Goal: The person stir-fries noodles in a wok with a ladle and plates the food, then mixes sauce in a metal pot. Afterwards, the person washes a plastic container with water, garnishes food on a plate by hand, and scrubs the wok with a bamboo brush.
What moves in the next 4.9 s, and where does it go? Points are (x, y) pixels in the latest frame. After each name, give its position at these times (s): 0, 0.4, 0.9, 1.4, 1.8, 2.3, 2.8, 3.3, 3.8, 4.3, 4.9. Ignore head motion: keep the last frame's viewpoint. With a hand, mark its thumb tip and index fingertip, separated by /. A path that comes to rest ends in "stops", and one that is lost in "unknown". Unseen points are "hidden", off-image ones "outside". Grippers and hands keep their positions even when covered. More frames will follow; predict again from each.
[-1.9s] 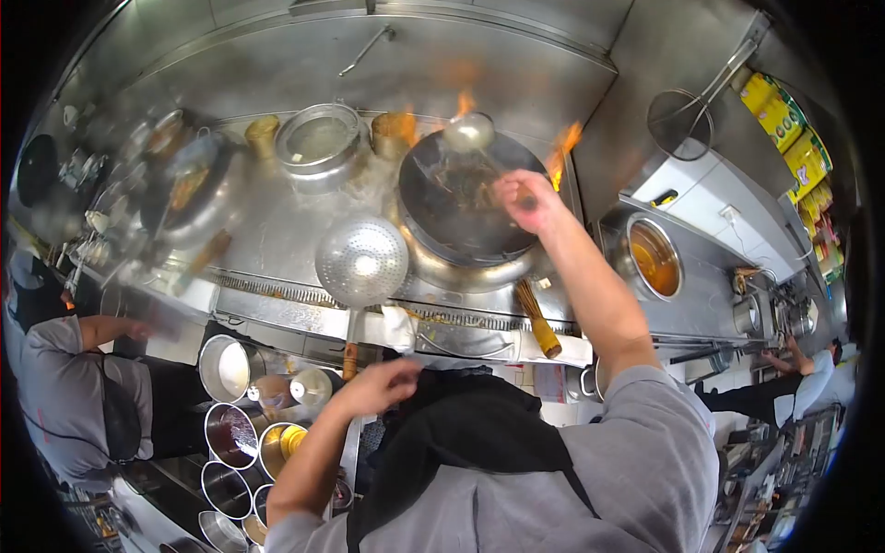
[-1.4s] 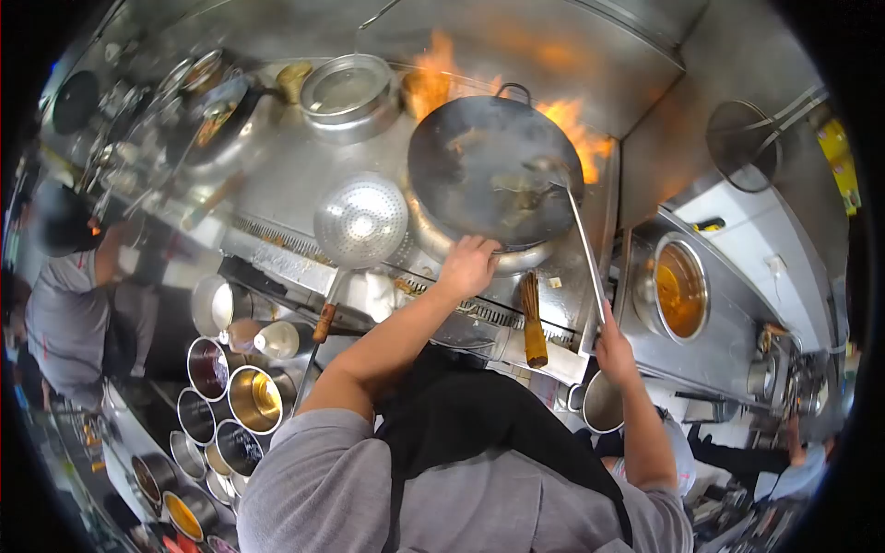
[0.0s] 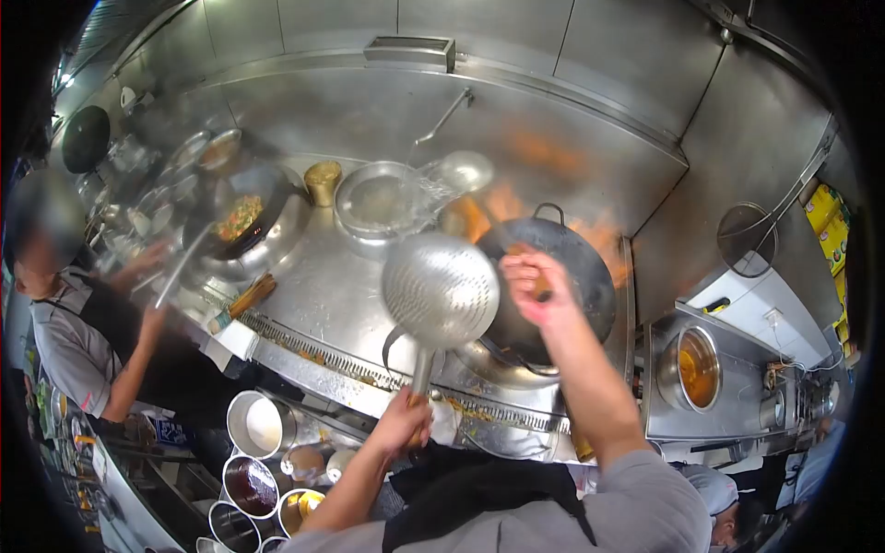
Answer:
long steel ladle with wooden handle: (465, 173) (553, 267) (584, 261) (529, 260) (516, 277) (530, 277) (525, 290) (517, 282) hidden hidden hidden
perforated steel skimmer: (440, 289) (517, 252) (493, 267) (403, 338) (406, 341) (406, 339) (402, 335) (402, 335) hidden hidden hidden
left hand: (432, 411)/(424, 402) (542, 332)/(538, 337) (497, 382)/(479, 355) (442, 437)/(429, 420) (434, 434)/(428, 425) (425, 421)/(402, 401) (552, 470)/(555, 468) (547, 481)/(545, 465) (537, 478)/(546, 451) outside unknown
right hand: (527, 257)/(517, 244) (633, 376)/(625, 346) (619, 401)/(632, 368) (579, 402)/(585, 369) (595, 406)/(593, 373) (584, 417)/(590, 381) (618, 417)/(596, 408) outside outside unknown

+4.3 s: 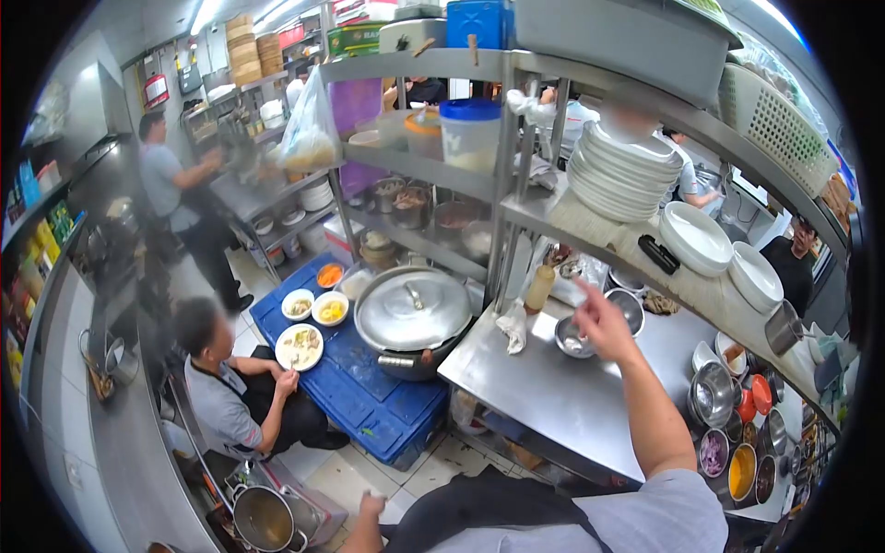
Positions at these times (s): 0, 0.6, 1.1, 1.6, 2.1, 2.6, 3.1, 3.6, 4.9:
translucent plastic container with green contents: (397, 129) (397, 129) (397, 129) (397, 129) (397, 129) (399, 126) (376, 105) (360, 111) (360, 111)
left hand: (387, 497)/(369, 491) (405, 206)/(392, 187) (423, 139)/(407, 119) (419, 135)/(409, 123) (416, 132)/(410, 119) (398, 130)/(385, 116) (375, 97)/(361, 91) (400, 107)/(397, 103) (434, 113)/(431, 118)
right hand: (580, 315)/(578, 281) (578, 218)/(578, 194) (576, 209)/(580, 191) (578, 209)/(583, 196) (576, 206)/(580, 196) (532, 197)/(534, 191) (524, 185)/(529, 182) (529, 182)/(535, 183) (536, 180)/(541, 181)

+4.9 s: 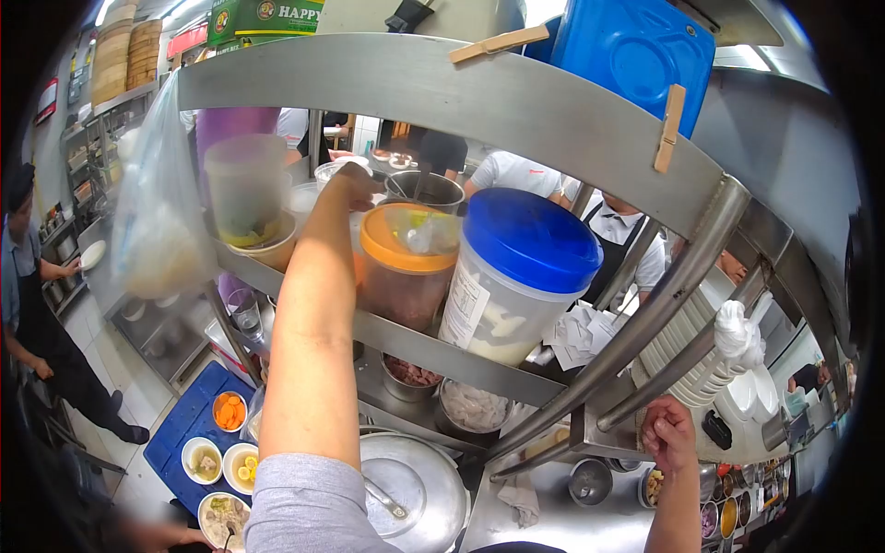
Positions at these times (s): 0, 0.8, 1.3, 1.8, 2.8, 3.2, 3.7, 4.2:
metal pot of dark sauce: (422, 192) (425, 191) (416, 189) (403, 186) (371, 158) (346, 188) (320, 527) outside
small metal spoon: (397, 187) (397, 187) (397, 187) (397, 187) hidden hidden outside outside
left hand: (385, 181)/(376, 187) (402, 191)/(396, 196) (389, 190)/(389, 194) (381, 181)/(380, 182) (328, 112)/(333, 117) (285, 168)/(285, 170) (216, 480)/(214, 482) outside
right hand: (661, 421)/(652, 406) (662, 416)/(654, 401) (662, 421)/(655, 401) (660, 420)/(654, 402) (664, 426)/(655, 396) (672, 430)/(665, 399) (680, 484)/(673, 472) outside

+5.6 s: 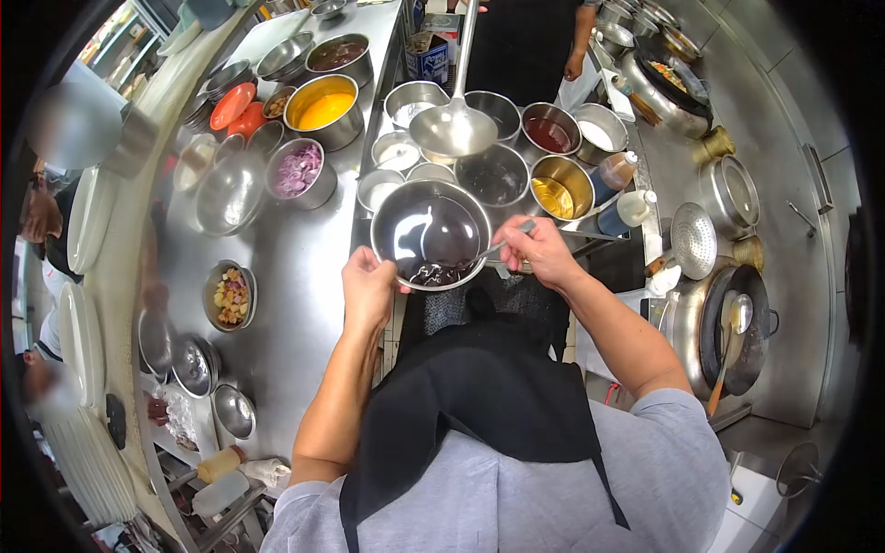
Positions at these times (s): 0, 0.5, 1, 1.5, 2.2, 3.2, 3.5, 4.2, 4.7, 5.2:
metal pot of dark sauce: (430, 236) (472, 195) (460, 200) (447, 212) (445, 218) (486, 224) (529, 183) (567, 159) (364, 271) outside
small metal spoon: (495, 247) (562, 148) (561, 142) (569, 134) (553, 138) (546, 228) (593, 184) (640, 162) (442, 223) hidden
left hand: (393, 263)/(382, 266) (432, 230)/(425, 228) (419, 239)/(411, 238) (404, 252)/(395, 252) (406, 256)/(397, 256) (444, 248)/(436, 249) (485, 204)/(476, 203) (529, 174)/(523, 171) (358, 333)/(352, 339) outside
right hand: (505, 230)/(499, 244) (593, 128)/(584, 139) (599, 126)/(590, 133) (613, 127)/(600, 132) (597, 160)/(580, 153) (552, 212)/(545, 224) (626, 173)/(616, 178) (660, 158)/(648, 160) (459, 240)/(420, 209) (344, 369)/(307, 361)

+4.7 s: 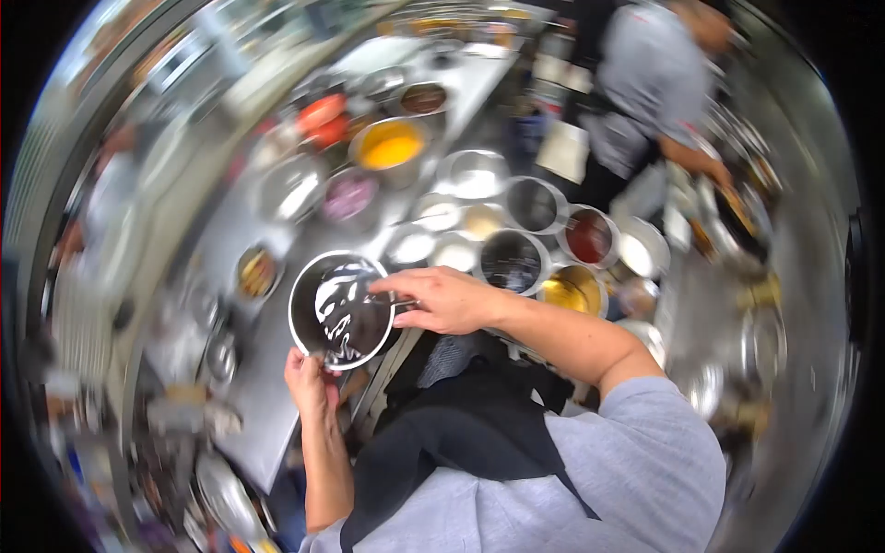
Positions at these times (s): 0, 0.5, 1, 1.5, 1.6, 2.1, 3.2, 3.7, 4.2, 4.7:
metal pot of dark sauce: (342, 310) (190, 491) (143, 550) hidden (100, 524) (85, 502) (80, 455) stops
left hand: (317, 352)/(311, 354) (205, 526)/(206, 528) outside unknown
right hand: (400, 320)/(375, 286) (296, 372)/(278, 354) (251, 384)/(241, 365) (105, 428)/(92, 392) (102, 427)/(90, 391) (96, 413)/(86, 385) (103, 398)/(92, 377) (104, 396)/(93, 376) (100, 404)/(90, 381) (100, 403)/(88, 380)

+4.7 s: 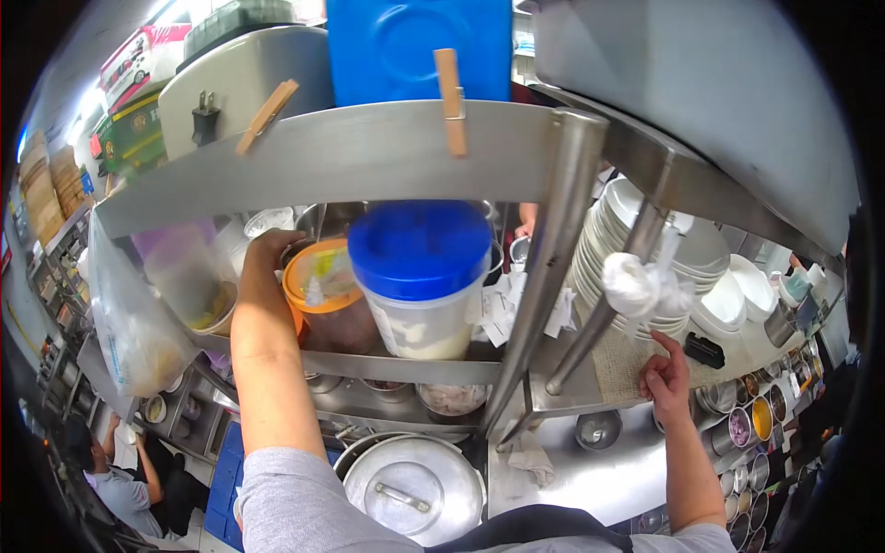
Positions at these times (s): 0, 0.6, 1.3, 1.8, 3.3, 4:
left hand: (299, 242)/(301, 239) (349, 422)/(331, 366) (748, 479)/(752, 460) (790, 353)/(789, 335) (759, 326)/(760, 308) (760, 324)/(757, 307)
right hand: (649, 373)/(655, 332) (684, 430)/(699, 395) outside unknown

